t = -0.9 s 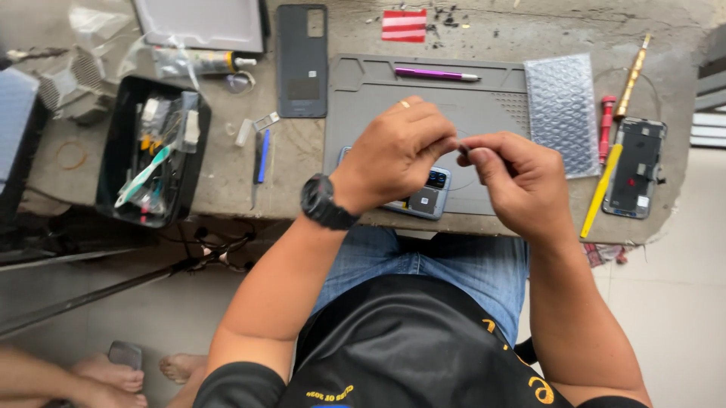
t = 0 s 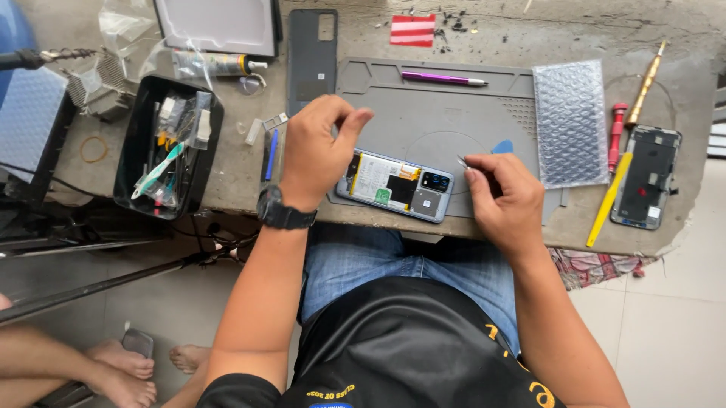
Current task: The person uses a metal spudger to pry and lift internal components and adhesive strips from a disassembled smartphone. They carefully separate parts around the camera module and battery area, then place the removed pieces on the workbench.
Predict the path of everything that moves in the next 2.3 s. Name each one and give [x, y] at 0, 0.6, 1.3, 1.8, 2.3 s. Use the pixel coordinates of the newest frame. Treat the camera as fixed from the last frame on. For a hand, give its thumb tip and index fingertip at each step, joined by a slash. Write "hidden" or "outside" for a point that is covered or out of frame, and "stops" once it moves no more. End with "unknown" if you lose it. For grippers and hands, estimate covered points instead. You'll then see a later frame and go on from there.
small thin metal spudger: [463, 163] [450, 168] [350, 149] stops
left hand: [370, 111]/[354, 133] [317, 147]/[314, 137] [342, 168]/[331, 153] stops
right hand: [471, 166]/[467, 159] [457, 171]/[453, 162] [357, 145]/[358, 145] [360, 146]/[359, 151] [364, 145]/[358, 148]

